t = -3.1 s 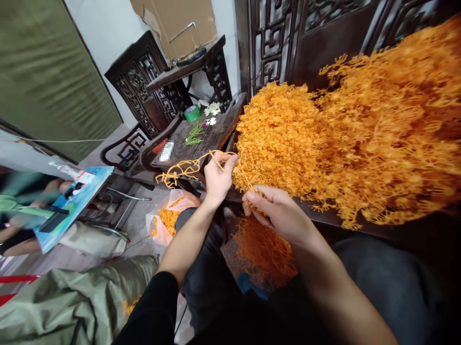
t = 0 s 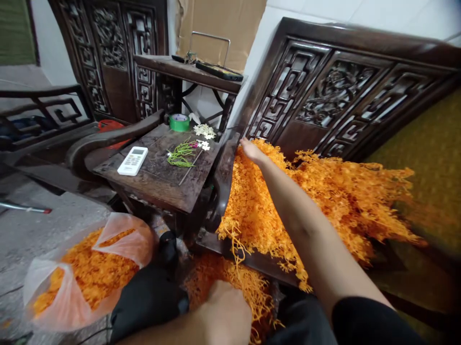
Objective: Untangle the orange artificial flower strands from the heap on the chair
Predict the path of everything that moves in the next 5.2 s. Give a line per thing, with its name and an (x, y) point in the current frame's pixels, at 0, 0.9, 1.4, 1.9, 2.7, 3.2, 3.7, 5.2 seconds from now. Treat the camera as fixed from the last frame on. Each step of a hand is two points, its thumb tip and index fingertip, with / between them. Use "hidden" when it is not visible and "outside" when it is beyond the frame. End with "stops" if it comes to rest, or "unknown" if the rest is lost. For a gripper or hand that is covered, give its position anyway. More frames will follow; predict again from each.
orange artificial flower strand: (241, 280) (305, 332) hidden hidden hidden hidden hidden hidden
orange artificial flower strand: hidden hidden hidden hidden hidden outside (391, 192) (291, 238)
left hand: (239, 331)/(236, 328) (314, 317)/(307, 318) (347, 227)/(352, 216) (344, 201)/(338, 188) (388, 237)/(366, 206) (349, 248)/(342, 210) (369, 275)/(329, 235) (290, 240)/(273, 258)
right hand: (239, 136)/(237, 137) (365, 217)/(362, 203) (332, 214)/(333, 206) (347, 216)/(349, 215) unknown

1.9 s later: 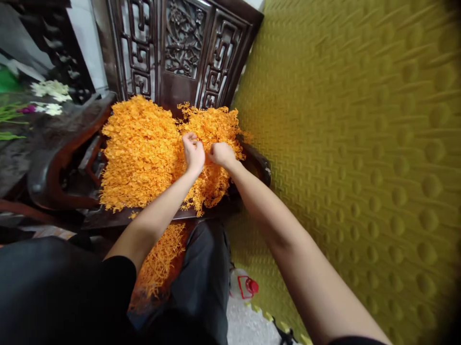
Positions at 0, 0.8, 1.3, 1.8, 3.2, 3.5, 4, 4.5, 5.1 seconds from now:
orange artificial flower strand: hidden hidden (285, 29) (140, 102) (102, 177) (105, 180) (107, 179) (113, 189) (132, 209)
left hand: (200, 140)/(195, 132) (222, 157)/(213, 140) (216, 176)/(212, 151) (133, 177)/(132, 161) (96, 179)/(84, 203) (88, 183)/(54, 211) (81, 186)/(41, 215) (100, 201)/(68, 222) (111, 220)/(84, 238)

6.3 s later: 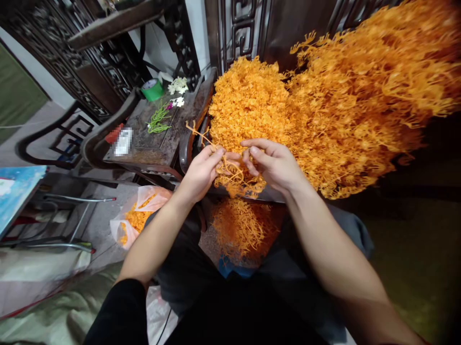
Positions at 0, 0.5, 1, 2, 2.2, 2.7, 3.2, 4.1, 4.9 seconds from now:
orange artificial flower strand: (223, 165) (227, 151) (216, 143) (213, 148) (213, 147) (224, 155) (228, 166) (222, 179) (202, 146)
left hand: (226, 148)/(226, 154) (232, 140)/(232, 147) (227, 132)/(224, 141) (214, 126)/(214, 135) (209, 122)/(209, 131) (229, 122)/(224, 135) (239, 139)/(236, 149) (240, 169)/(217, 152) (219, 136)/(198, 144)
right hand: (250, 147)/(243, 148) (244, 151)/(241, 150) (278, 132)/(286, 148) (221, 197)/(221, 201) (241, 190)/(240, 199) (283, 150)/(271, 146) unknown

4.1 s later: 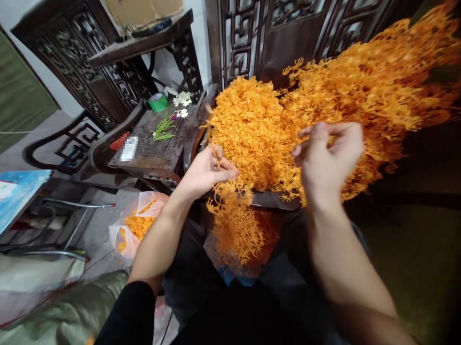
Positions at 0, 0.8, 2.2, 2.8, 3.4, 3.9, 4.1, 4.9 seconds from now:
orange artificial flower strand: (225, 182) (206, 153) (206, 144) (227, 158) (211, 146) (212, 146) (206, 142) (203, 178)
left hand: (241, 173)/(221, 158) (222, 144)/(203, 151) (228, 139)/(208, 149) (242, 147)/(220, 153) (226, 133)/(208, 147) (224, 131)/(209, 146) (216, 128)/(201, 142) (211, 153)/(196, 157)

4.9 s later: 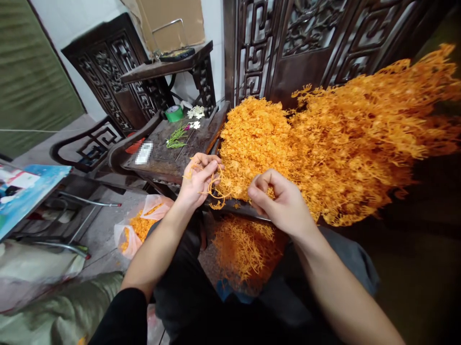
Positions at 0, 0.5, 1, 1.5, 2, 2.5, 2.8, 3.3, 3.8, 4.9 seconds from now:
orange artificial flower strand: (212, 185) (240, 198) (214, 167) (210, 154) (225, 182) (220, 172) (228, 187) (228, 184) (242, 200) (242, 194)
left hand: (221, 163)/(207, 166) (249, 202)/(244, 187) (231, 167)/(220, 165) (224, 162)/(209, 163) (231, 170)/(221, 169) (229, 172)/(226, 168) (241, 176)/(232, 176) (238, 184)/(228, 182) (243, 195)/(235, 191) (241, 195)/(233, 189)
right hand: (244, 188)/(258, 191) (243, 184)/(246, 188) (277, 167)/(273, 170) (224, 205)/(228, 219) (246, 178)/(245, 180) (245, 180)/(243, 161) (244, 183)/(237, 178) (286, 167)/(277, 154) (295, 155)/(289, 165) (260, 167)/(261, 173)

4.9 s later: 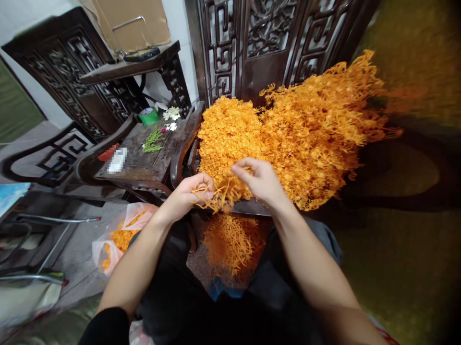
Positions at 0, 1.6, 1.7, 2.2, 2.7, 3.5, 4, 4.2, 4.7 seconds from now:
orange artificial flower strand: (218, 194) (179, 171) (178, 171) (197, 182) (184, 177) (181, 177) (169, 169) (186, 175) (168, 165)
left hand: (215, 195)/(209, 190) (191, 171)/(178, 171) (188, 171)/(177, 172) (208, 183)/(200, 179) (187, 174)/(177, 170) (184, 173)/(173, 171) (169, 167)/(157, 166) (193, 172)/(182, 170) (162, 156)/(152, 159)
right hand: (232, 166)/(234, 171) (280, 146)/(270, 154) (294, 137)/(289, 147) (246, 154)/(246, 161) (257, 155)/(253, 153) (225, 172)/(220, 169) (224, 170)/(224, 172) (216, 170)/(207, 172) (212, 186)/(208, 181)

